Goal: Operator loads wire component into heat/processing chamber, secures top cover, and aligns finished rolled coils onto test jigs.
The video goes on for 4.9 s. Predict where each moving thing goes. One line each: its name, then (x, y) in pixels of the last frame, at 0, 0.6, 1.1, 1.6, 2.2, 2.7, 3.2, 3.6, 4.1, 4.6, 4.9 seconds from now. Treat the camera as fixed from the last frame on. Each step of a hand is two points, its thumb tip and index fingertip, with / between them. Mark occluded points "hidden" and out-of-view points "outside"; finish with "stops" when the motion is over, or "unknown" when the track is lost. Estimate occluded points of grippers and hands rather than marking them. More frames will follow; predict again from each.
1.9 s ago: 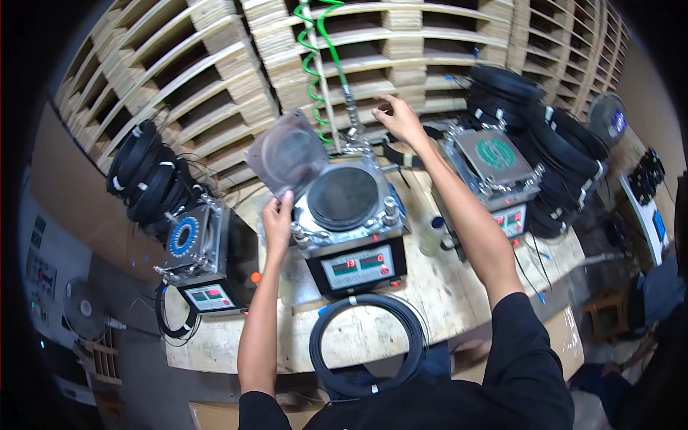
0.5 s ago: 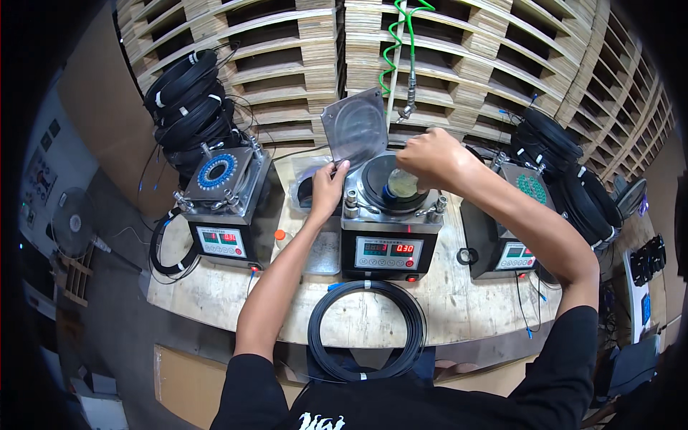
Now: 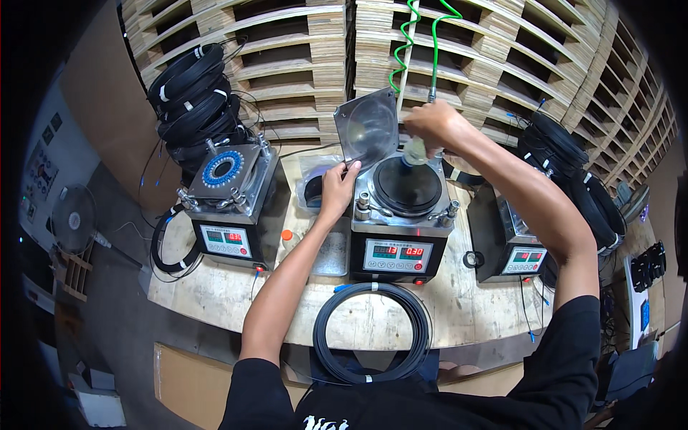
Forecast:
square metal fixture plate with green connectors: (368, 128) (365, 128) (364, 127) (364, 127) (368, 127) (362, 131) (394, 137) (407, 161) (406, 170) (404, 176) (404, 175)
clear plastic bottle with blue cap: (416, 150) (394, 166) (437, 171) (461, 174) (463, 255) stops
left hand: (359, 163)/(355, 170) (359, 163)/(357, 167) (356, 164)/(352, 171) (352, 164)/(345, 178) (352, 159)/(346, 176) (350, 164)/(345, 174) (360, 169)/(363, 149) (369, 165)/(362, 155) (366, 177)/(361, 159) (365, 181)/(363, 165) (365, 182)/(363, 165)
right hand: (432, 156)/(420, 137) (414, 168)/(401, 148) (455, 176)/(439, 156) (458, 185)/(460, 163) (451, 257)/(471, 243) (365, 95)/(366, 94) (415, 113)/(411, 111) (441, 164)/(444, 142) (439, 176)/(439, 155) (435, 185)/(438, 165) (435, 184)/(438, 165)

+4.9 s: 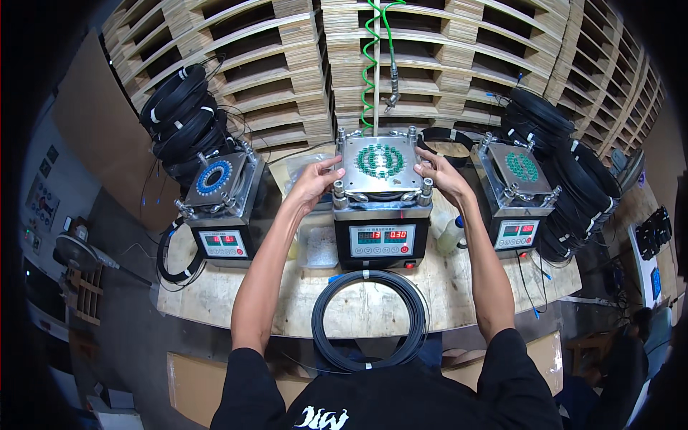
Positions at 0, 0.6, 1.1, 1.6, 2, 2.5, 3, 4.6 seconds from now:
black cable coil with white tape and blue connectors: (369, 321) (369, 321) (366, 323) (348, 324) (250, 303) (201, 214) (215, 220) (215, 219)
left hand: (345, 175)/(343, 160) (300, 218)/(304, 211) (278, 327)/(257, 317) (291, 333)/(285, 323) (184, 323)/(191, 316) (163, 200)/(172, 196) (180, 205)/(188, 199) (213, 160)/(216, 156)
right hand: (412, 169)/(416, 151) (442, 204)/(440, 197) (392, 293)/(407, 279) (373, 288)/(377, 277) (260, 255)/(261, 241) (225, 168)/(236, 161) (248, 186)/(255, 182) (235, 158)/(236, 154)

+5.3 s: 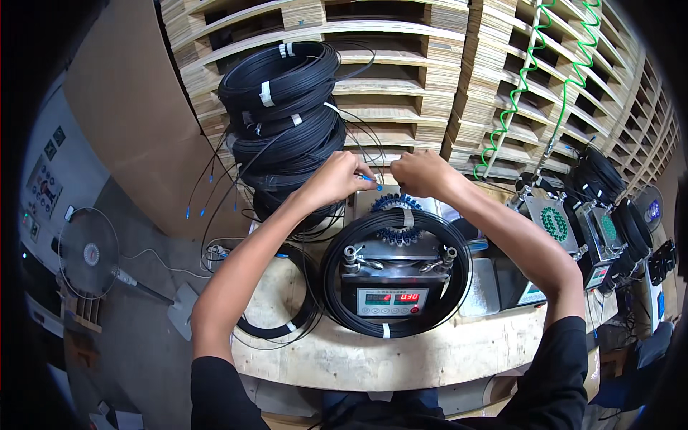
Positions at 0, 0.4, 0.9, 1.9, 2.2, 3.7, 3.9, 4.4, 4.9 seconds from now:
left hand: (374, 186)/(373, 175) (380, 190)/(379, 180) (384, 191)/(385, 185) (417, 195)/(401, 186) (418, 182)/(393, 193) (369, 138)/(388, 171) (351, 140)/(374, 154) (334, 159)/(337, 153) (337, 162)/(342, 162)
right hand: (407, 184)/(400, 177) (412, 189)/(408, 184) (410, 195)/(404, 190) (424, 159)/(420, 161) (417, 169)/(419, 174) (431, 201)/(450, 152) (429, 202)/(446, 160) (431, 202)/(445, 165) (427, 200)/(440, 165)

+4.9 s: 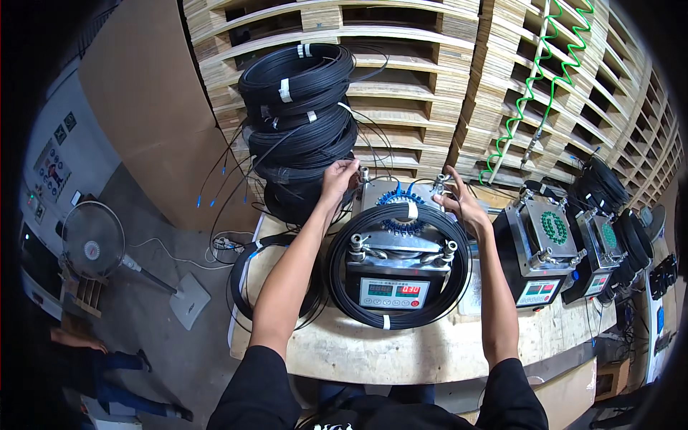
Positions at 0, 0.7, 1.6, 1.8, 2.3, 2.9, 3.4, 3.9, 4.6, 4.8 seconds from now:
left hand: (355, 160)/(359, 161) (354, 169)/(343, 150) (359, 252)/(356, 254) (351, 255)/(348, 251) (356, 260)/(349, 243) (348, 253)/(345, 249) (346, 250)/(347, 249) (344, 249)/(346, 245) (344, 247)/(348, 244) (342, 256)/(342, 244)
right hand: (437, 200)/(452, 169) (447, 198)/(463, 172) (433, 272)/(439, 252) (430, 273)/(439, 253) (448, 268)/(456, 262) (462, 258)/(468, 256) (470, 263)/(471, 256) (451, 274)/(470, 260) (412, 303)/(436, 270) (425, 304)/(441, 279)

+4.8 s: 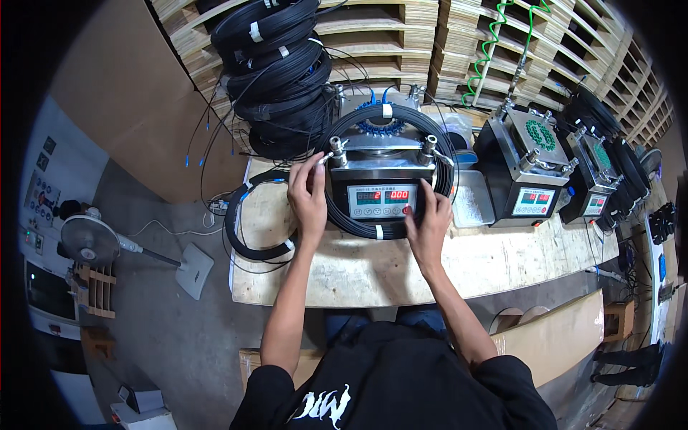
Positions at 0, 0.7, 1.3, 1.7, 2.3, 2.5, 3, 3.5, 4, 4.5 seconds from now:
left hand: (319, 169)/(318, 158) (313, 131)/(322, 111) (320, 81)/(327, 92) (326, 86)/(331, 92) (321, 147)/(321, 151) (322, 150)/(321, 150) (354, 91)/(347, 96) (346, 88)/(347, 101) (352, 88)/(356, 105) (322, 85)/(332, 99)
right hand: (414, 213)/(424, 182) (451, 144)/(449, 125) (422, 82)/(419, 87) (415, 84)/(416, 93) (440, 147)/(446, 144) (436, 153)/(444, 150) (395, 97)/(397, 94) (405, 90)/(402, 98) (408, 86)/(411, 104) (456, 81)/(447, 91)

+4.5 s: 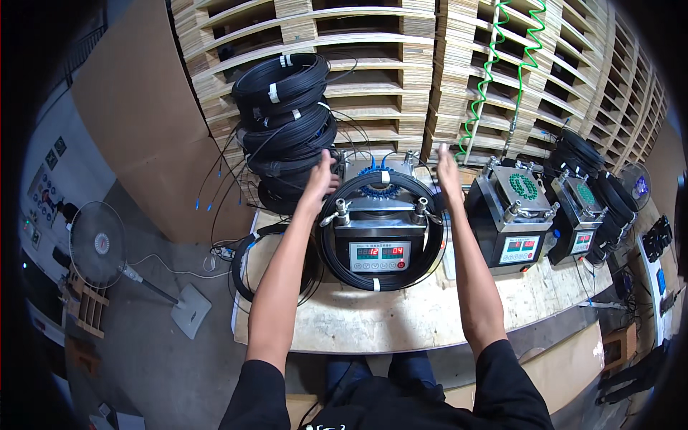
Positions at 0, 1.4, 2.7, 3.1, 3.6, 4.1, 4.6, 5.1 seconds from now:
left hand: (327, 149)/(336, 161) (337, 151)/(327, 156) (334, 150)/(333, 156) (335, 149)/(338, 158) (327, 144)/(331, 156) (332, 165)/(335, 169) (339, 160)/(332, 159) (340, 142)/(335, 148)
right hand: (444, 145)/(437, 153) (421, 146)/(424, 142) (423, 148)/(418, 157) (422, 147)/(419, 153) (417, 143)/(415, 150) (420, 153)/(420, 162) (419, 149)/(418, 154) (429, 143)/(420, 151)

